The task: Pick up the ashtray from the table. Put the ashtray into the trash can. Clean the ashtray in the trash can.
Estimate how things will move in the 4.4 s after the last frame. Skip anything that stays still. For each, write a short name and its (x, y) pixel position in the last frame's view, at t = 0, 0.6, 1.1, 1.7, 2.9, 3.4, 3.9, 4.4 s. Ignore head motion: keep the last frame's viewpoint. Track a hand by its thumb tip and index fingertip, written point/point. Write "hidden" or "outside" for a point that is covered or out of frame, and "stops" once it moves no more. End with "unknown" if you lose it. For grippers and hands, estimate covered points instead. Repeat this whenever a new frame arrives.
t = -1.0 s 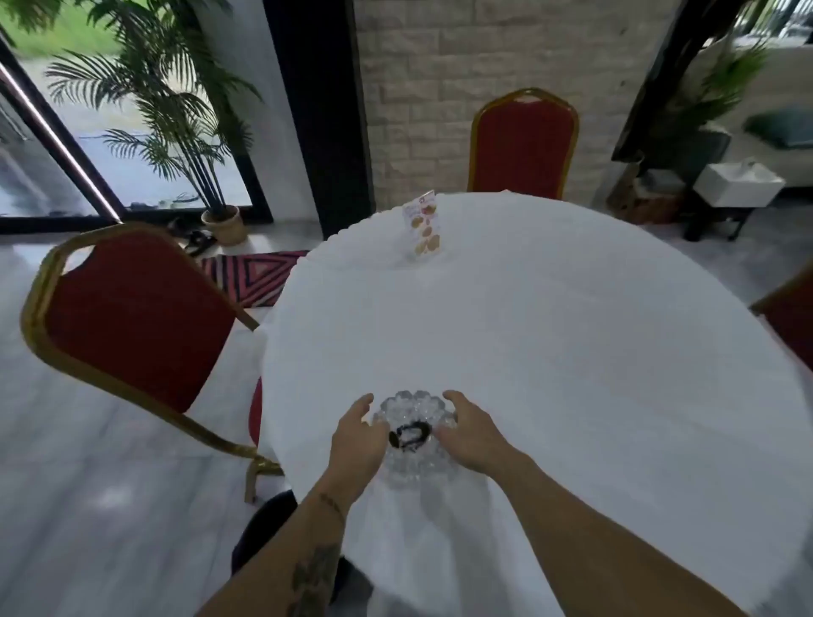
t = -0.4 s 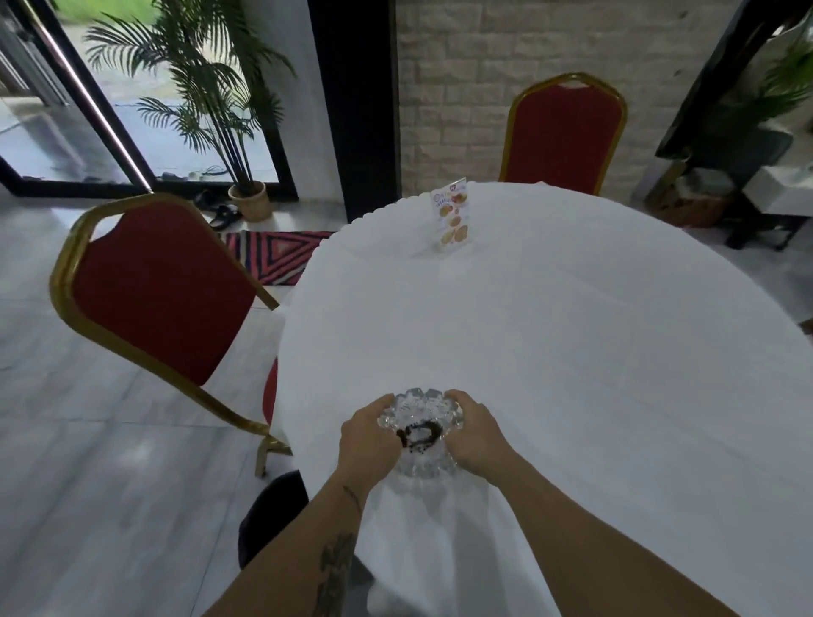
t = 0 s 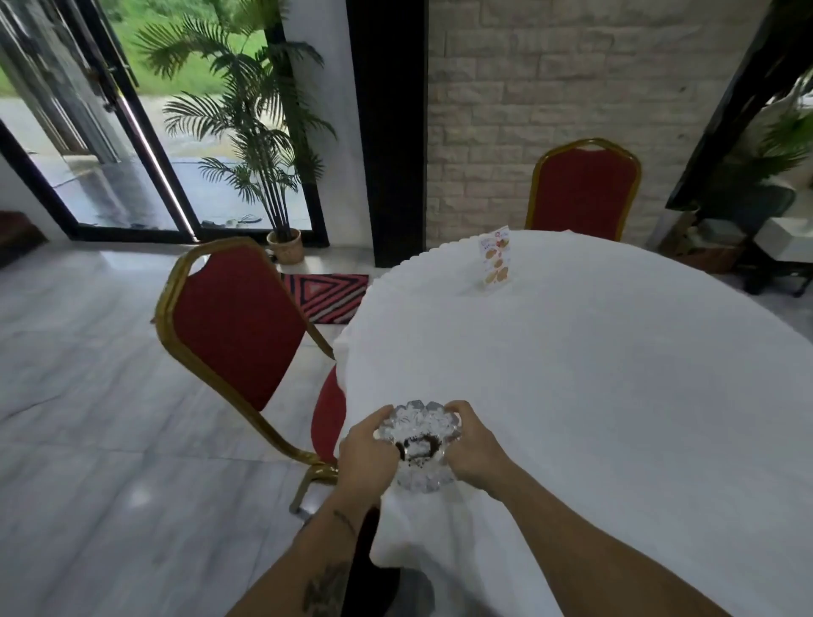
clear glass ashtray: (419, 439) (263, 500) (293, 548) (332, 553) (337, 561) (332, 553) stops
left hand: (383, 449)/(395, 411) (235, 496)/(243, 453) (267, 557)/(277, 520) (311, 552)/(314, 535) (324, 574)/(335, 549) (315, 562)/(327, 547) (321, 556)/(330, 542) (316, 555)/(327, 542)
right hand: (452, 452)/(441, 416) (289, 507)/(287, 462) (307, 556)/(305, 511) (348, 548)/(342, 518) (355, 564)/(341, 534) (357, 556)/(332, 534) (363, 552)/(337, 530) (354, 551)/(336, 528)

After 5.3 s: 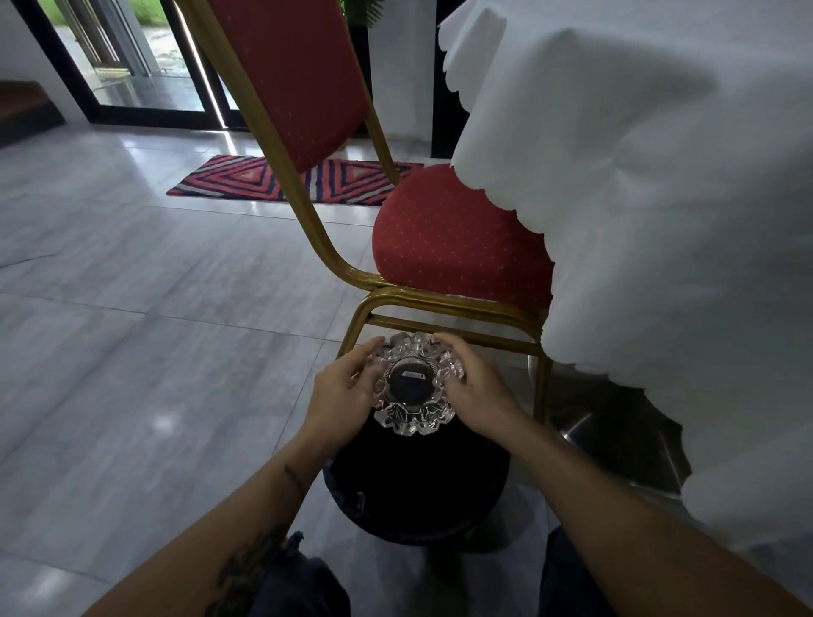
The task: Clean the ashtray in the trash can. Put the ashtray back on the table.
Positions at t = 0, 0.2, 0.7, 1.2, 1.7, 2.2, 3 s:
clear glass ashtray: (413, 382) (408, 379) (361, 301) outside outside outside outside
left hand: (375, 362)/(384, 335) (375, 356)/(377, 335) (308, 274)/(319, 255) outside outside outside outside
right hand: (450, 373)/(433, 332) (449, 370)/(432, 329) (408, 287)/(394, 253) outside unknown

